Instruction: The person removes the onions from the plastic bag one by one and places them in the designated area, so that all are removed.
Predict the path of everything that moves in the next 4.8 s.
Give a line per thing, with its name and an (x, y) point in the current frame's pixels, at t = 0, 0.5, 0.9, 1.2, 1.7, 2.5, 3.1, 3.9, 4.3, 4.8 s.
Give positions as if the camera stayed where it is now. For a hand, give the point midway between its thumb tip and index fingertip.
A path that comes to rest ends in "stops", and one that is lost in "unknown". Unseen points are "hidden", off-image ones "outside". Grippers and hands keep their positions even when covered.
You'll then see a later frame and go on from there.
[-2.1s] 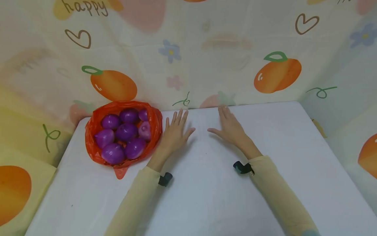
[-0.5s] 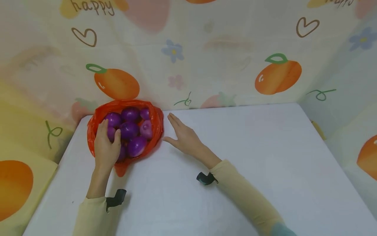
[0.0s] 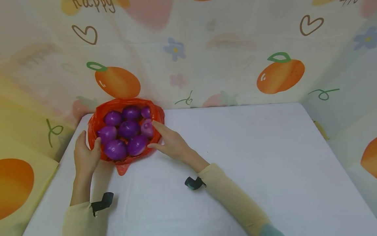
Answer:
purple onion: (137, 146) (137, 146) (136, 145) (135, 145) (133, 143) (159, 116) (174, 112) (178, 114) stops
left hand: (88, 134) (91, 138) (93, 141) (93, 140) (93, 140) (93, 141) (92, 141) (91, 143) (88, 143) (87, 144)
right hand: (147, 134) (134, 141) (132, 144) (131, 145) (131, 142) (155, 116) (170, 112) (175, 113) (162, 107) (136, 125)

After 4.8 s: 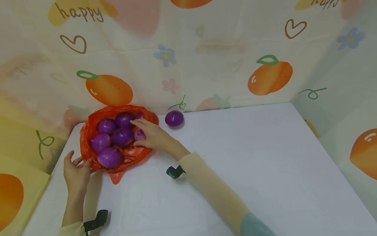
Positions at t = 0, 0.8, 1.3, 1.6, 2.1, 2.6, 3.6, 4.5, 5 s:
pale pink-purple onion: (140, 135) (136, 141) (136, 142) (135, 141) (132, 135) (143, 126) (186, 107) (197, 115) (196, 115)
right hand: (130, 132) (133, 141) (135, 142) (133, 139) (129, 135) (140, 125) (182, 107) (193, 114) (192, 113)

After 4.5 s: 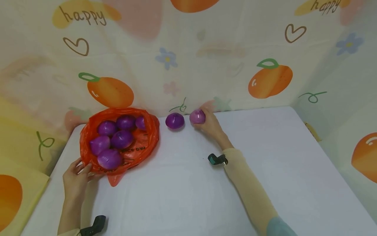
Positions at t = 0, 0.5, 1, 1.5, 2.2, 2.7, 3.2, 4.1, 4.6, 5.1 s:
purple onion: (110, 159) (110, 159) (110, 159) (110, 159) (109, 158) (108, 159) (108, 159) (122, 144) (139, 133) (159, 123)
right hand: (194, 117) (192, 116) (174, 111) (138, 136) (111, 162) (107, 161) (108, 158) (120, 143) (136, 133) (156, 123)

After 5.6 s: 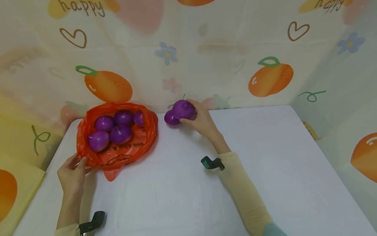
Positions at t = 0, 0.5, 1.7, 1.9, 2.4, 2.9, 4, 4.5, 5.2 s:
purple onion: (184, 110) (207, 106) (219, 112) stops
right hand: (181, 111) (204, 105) (218, 111) (218, 108) (192, 108) (159, 118) (117, 130) stops

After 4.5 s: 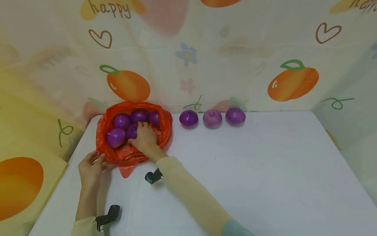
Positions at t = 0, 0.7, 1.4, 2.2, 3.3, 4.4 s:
dark purple onion: (134, 132) (135, 128) (146, 135) (209, 108) (256, 108) (258, 115)
right hand: (132, 130) (132, 128) (143, 133) (203, 108) (252, 106) (252, 105)

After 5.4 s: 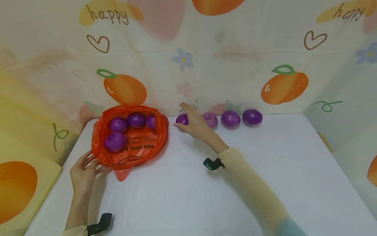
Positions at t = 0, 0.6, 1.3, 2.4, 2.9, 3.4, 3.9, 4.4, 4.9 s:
purple onion: (115, 142) (115, 142) (113, 142) (122, 139) (145, 137) (173, 137) (184, 140) stops
right hand: (173, 114) (127, 130) (111, 141) (119, 138) (143, 138) (171, 137) (180, 139) (182, 140) (181, 136)

